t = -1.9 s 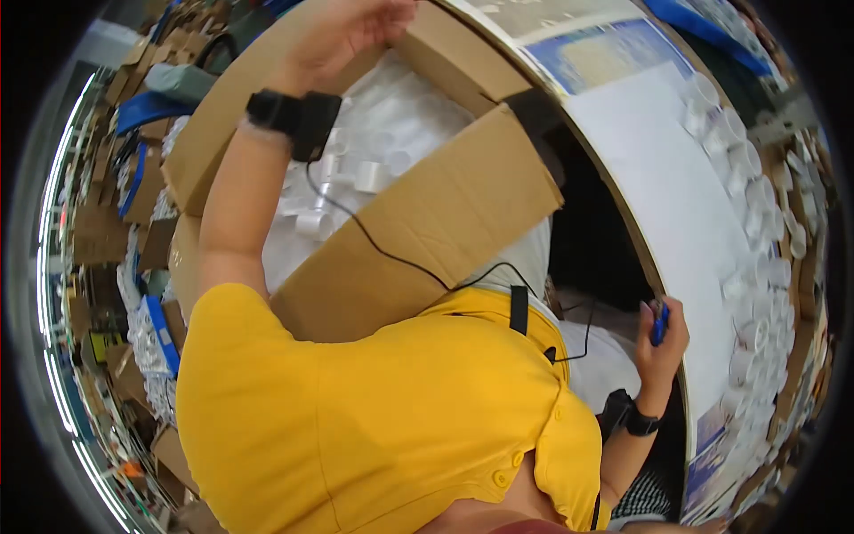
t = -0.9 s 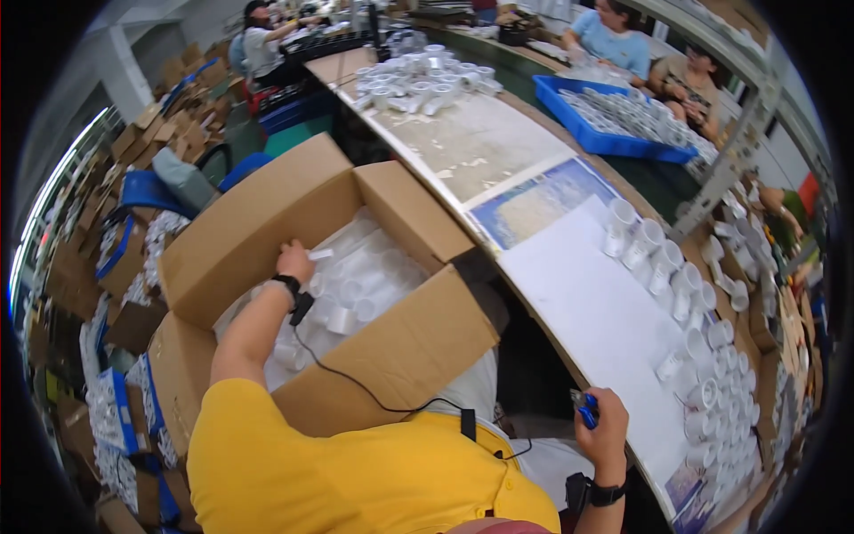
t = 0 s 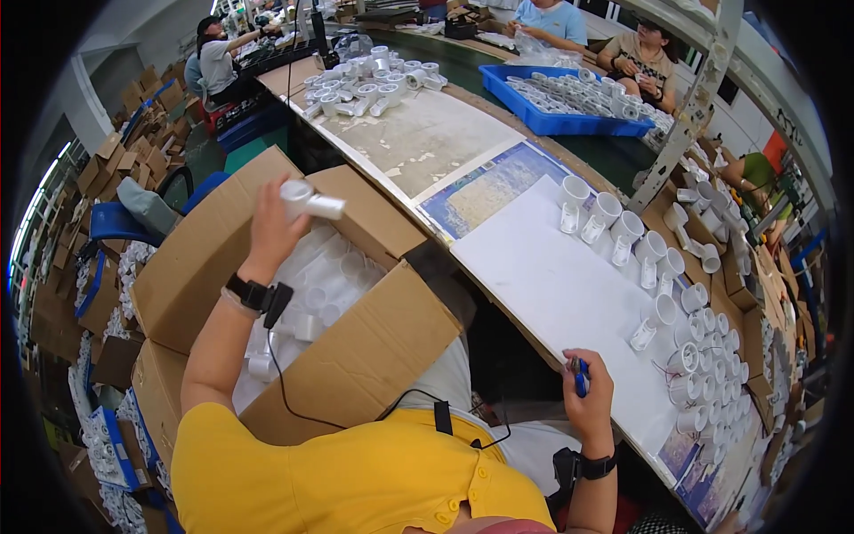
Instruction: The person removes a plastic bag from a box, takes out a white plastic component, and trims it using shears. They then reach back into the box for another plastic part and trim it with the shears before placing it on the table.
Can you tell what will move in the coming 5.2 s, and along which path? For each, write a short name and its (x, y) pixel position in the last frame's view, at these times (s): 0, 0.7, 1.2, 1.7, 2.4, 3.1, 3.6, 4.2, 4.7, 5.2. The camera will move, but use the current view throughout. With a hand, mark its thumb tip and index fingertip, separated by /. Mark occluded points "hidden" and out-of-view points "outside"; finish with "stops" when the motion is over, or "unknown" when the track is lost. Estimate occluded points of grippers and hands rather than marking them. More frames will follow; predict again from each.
white plastic fan housing: (307, 202) (623, 304) (617, 328) (610, 335) (612, 334) (614, 341) (615, 344) (623, 356) (625, 361) (617, 348)
blue-handled shears: (579, 374) (654, 361) (643, 393) (637, 388) (636, 387) (631, 395) (632, 397) (631, 417) (644, 419) (634, 406)
left hand: (304, 214)/(290, 176) (607, 313)/(637, 258) (607, 347)/(626, 290) (599, 341)/(619, 307) (601, 339)/(616, 296) (605, 312)/(615, 306) (604, 309)/(616, 324) (616, 350)/(626, 337) (601, 374)/(639, 335) (600, 356)/(622, 326)
right hand: (572, 368)/(574, 362) (618, 355)/(642, 347) (619, 374)/(642, 374) (643, 382)/(628, 373) (628, 378)/(620, 371) (618, 382)/(615, 380) (614, 386)/(616, 385) (614, 396)/(639, 397) (626, 393)/(654, 396) (622, 386)/(646, 388)

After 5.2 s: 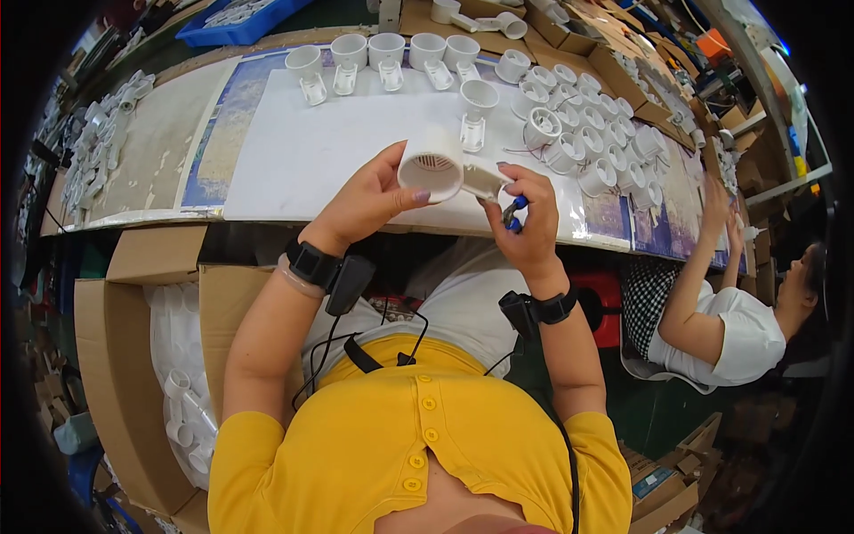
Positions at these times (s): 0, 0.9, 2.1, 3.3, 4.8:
white plastic fan housing: (444, 171) (389, 154) (383, 154) (380, 152) (374, 152)
blue-handled shears: (515, 212) (429, 157) (400, 154) hidden hidden
left hand: (428, 195)/(435, 145) (346, 120)/(393, 112) (333, 128)/(382, 109) (331, 127)/(377, 109) (334, 125)/(374, 110)
right hand: (486, 201)/(513, 188) (471, 166)/(464, 139) (449, 160)/(441, 151) (426, 160)/(416, 141) (417, 178)/(412, 138)

